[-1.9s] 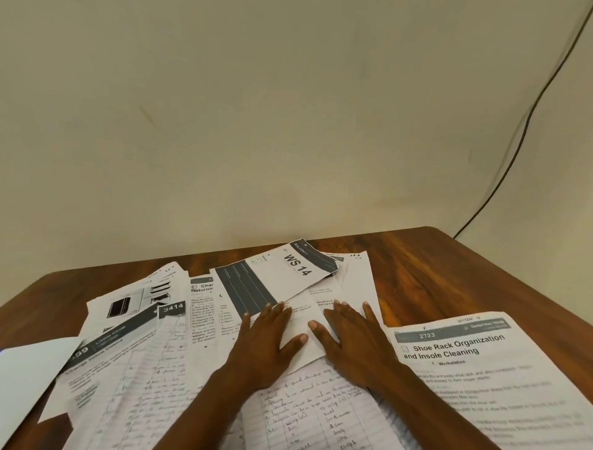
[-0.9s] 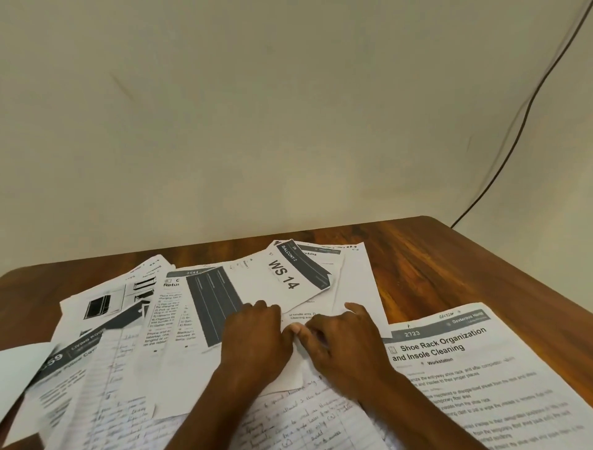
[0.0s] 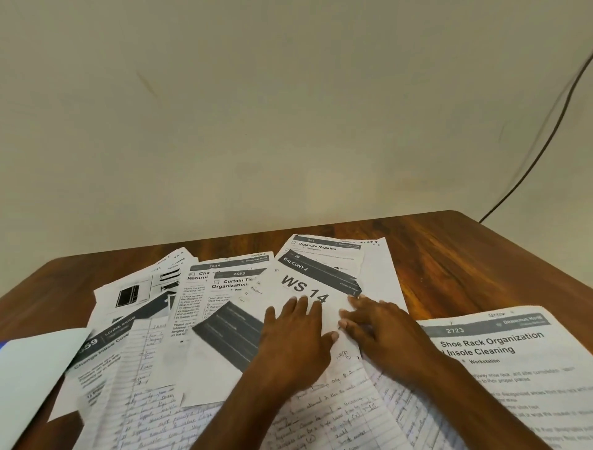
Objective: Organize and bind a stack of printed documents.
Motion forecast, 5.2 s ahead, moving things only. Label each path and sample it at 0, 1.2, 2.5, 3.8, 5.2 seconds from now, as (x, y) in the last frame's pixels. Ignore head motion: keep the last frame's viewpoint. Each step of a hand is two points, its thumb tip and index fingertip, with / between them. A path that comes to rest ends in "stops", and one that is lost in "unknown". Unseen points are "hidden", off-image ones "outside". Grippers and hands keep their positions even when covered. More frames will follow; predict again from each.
WS 14 cover sheet: (273, 315) (336, 373) (308, 367) (301, 353) (258, 348)
left hand: (338, 328)/(321, 292) (337, 337)/(294, 275) (273, 298)/(270, 288) (265, 293)/(262, 286) (222, 296)/(222, 284)
right hand: (340, 319)/(341, 302) (372, 308)/(376, 283) (379, 323)/(419, 327) (393, 303)/(411, 300) (313, 307)/(322, 286)

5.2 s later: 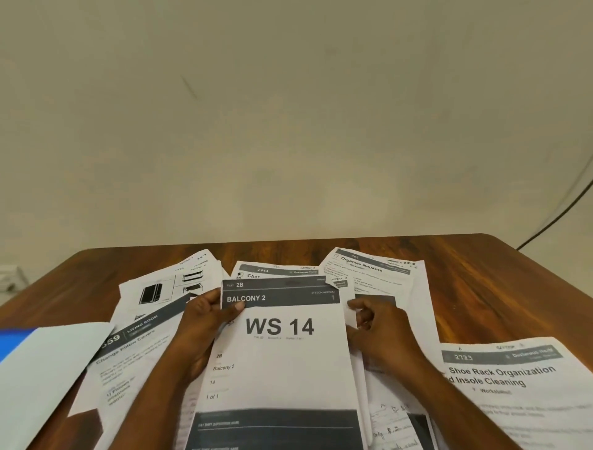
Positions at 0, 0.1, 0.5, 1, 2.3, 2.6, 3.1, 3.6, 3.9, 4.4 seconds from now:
WS 14 cover sheet: (278, 362) (277, 361) (269, 367) (272, 370) (274, 359) (276, 358) (277, 363) (287, 362) (295, 363) (266, 353)
Curtain Tie-back sheet: hidden hidden (336, 340) (341, 339) (354, 333) (355, 329) (352, 360) hidden hidden hidden
left hand: (246, 303)/(245, 291) (246, 304)/(245, 291) (250, 316)/(249, 299) (254, 327)/(250, 307) (252, 322)/(250, 302) (255, 313)/(253, 294) (252, 304)/(250, 294) (264, 304)/(247, 283) (271, 305)/(256, 289) (242, 315)/(241, 303)
right hand: (338, 325)/(349, 303) (334, 327)/(344, 304) (329, 351)/(320, 342) (369, 321)/(391, 299) (380, 298)/(373, 294) (380, 295)/(372, 289) (344, 308)/(333, 303) (324, 319)/(329, 307) (336, 327)/(330, 310) (345, 307)/(337, 308)

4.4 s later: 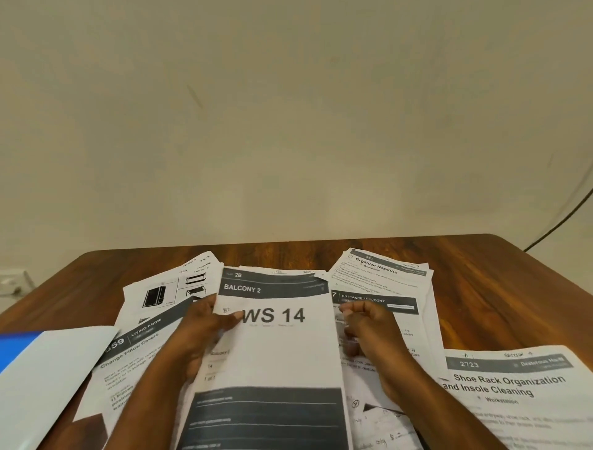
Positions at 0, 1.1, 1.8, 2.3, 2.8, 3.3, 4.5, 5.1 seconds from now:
WS 14 cover sheet: (269, 357) (266, 359) (317, 325) (322, 334) (324, 334) (317, 321) (287, 335) (270, 342)
Charging Small Items sheet: hidden (375, 365) (430, 291) (433, 315) (437, 315) hidden hidden hidden
2747 Clean Door Panel sheet: (375, 371) (375, 371) (375, 371) (375, 371) (375, 371) (375, 371) (375, 371) (380, 387)
left hand: (245, 319)/(244, 307) (245, 317)/(244, 304) (289, 298)/(277, 270) (292, 285)/(278, 271) (296, 299)/(281, 271) (278, 278)/(267, 263) (253, 284)/(253, 270) (238, 289)/(239, 273)
right hand: (348, 311)/(340, 313) (370, 330)/(378, 321) (399, 264)/(395, 250) (391, 269)/(383, 250) (397, 271)/(375, 253) (385, 250)/(365, 251) (355, 354)/(361, 308) (365, 350)/(379, 320)

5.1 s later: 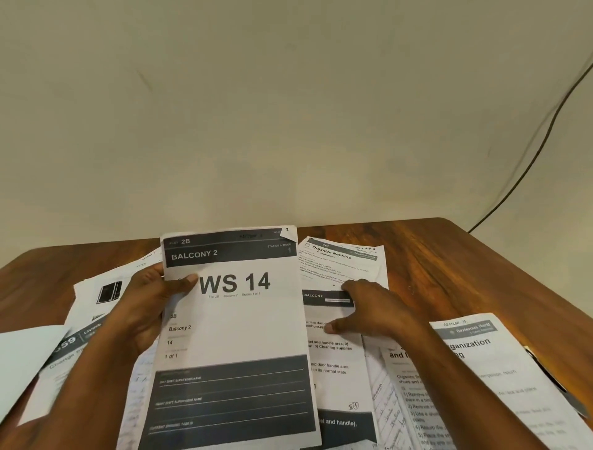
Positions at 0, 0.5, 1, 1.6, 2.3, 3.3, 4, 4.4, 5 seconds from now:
WS 14 cover sheet: (232, 329) (233, 332) (233, 334) (236, 333) (236, 334) (244, 337) (235, 331) (230, 328) (234, 341)
Organize Napkins sheet: (338, 271) (338, 271) (338, 271) (335, 276) (329, 294) (334, 278) (392, 210) (338, 284) (337, 370)
left hand: (197, 279)/(198, 264) (198, 280)/(201, 265) (199, 281)/(203, 267) (202, 280)/(204, 264) (206, 281)/(207, 267) (212, 284)/(213, 270) (198, 280)/(202, 265) (194, 276)/(198, 259) (206, 290)/(214, 274)
right hand: (322, 329)/(337, 301) (335, 297)/(339, 276) (328, 303)/(328, 293) (317, 318)/(320, 305) (326, 308)/(342, 289) (368, 266)/(362, 258) (476, 211)/(486, 206) (393, 254)/(387, 243) (351, 312)/(348, 309)

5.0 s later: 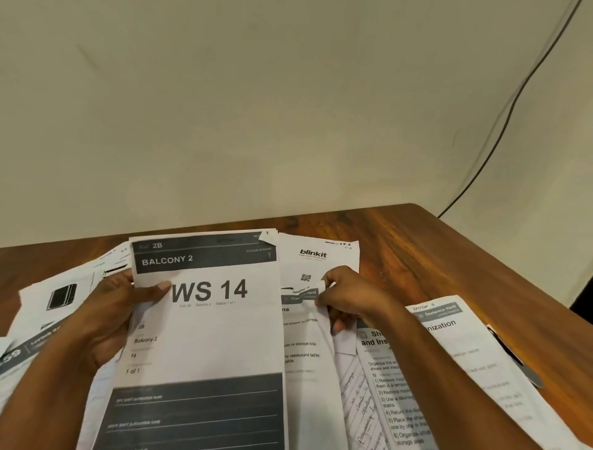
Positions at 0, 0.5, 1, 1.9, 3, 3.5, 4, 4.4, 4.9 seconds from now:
WS 14 cover sheet: (202, 341) (211, 342) (218, 343) (200, 328) (184, 328) (190, 314) (253, 325) (261, 327) (258, 329)
Shoe Rack Organization sheet: (449, 376) (449, 376) (452, 406) (353, 337) (333, 356) (333, 315) (325, 299) (309, 297) hidden
left hand: (169, 289)/(178, 272) (180, 289)/(187, 270) (187, 287)/(194, 269) (159, 283)/(166, 263) (150, 279)/(157, 259) (148, 271)/(158, 249) (205, 272)/(206, 259) (213, 272)/(214, 261) (211, 270)/(209, 256)
right hand: (324, 303)/(321, 300) (396, 294)/(401, 282) (413, 321)/(411, 314) (336, 234)/(331, 227) (358, 284)/(355, 275) (342, 233)/(341, 228) (325, 208)/(312, 213) (317, 208)/(300, 222) (330, 190)/(310, 200)

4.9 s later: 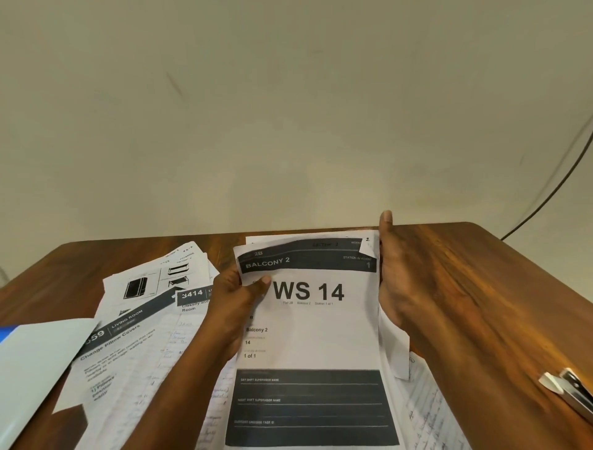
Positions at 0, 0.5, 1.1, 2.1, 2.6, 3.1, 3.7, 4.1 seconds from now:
WS 14 cover sheet: (310, 339) (304, 318) (202, 333) (179, 340) (172, 339) (174, 340) (166, 344) (195, 344)
Organize Napkins sheet: hidden hidden (322, 391) (433, 376) (434, 384) stops
2747 Clean Door Panel sheet: hidden hidden hidden (310, 367) (317, 372) (329, 365) (340, 362) (333, 362)
left hand: (268, 277)/(267, 263) (258, 269)/(254, 254) (167, 276)/(174, 271) (144, 287)/(148, 281) (139, 288)/(142, 281) (137, 290)/(141, 286) (130, 293)/(128, 290) (155, 296)/(154, 302)
right hand: (393, 208)/(366, 216) (337, 246)/(336, 237) (338, 349)/(344, 301) (451, 296)/(458, 287) (330, 306)/(346, 294) (365, 317)/(365, 298) (351, 323)/(371, 290) (299, 316)/(325, 295)

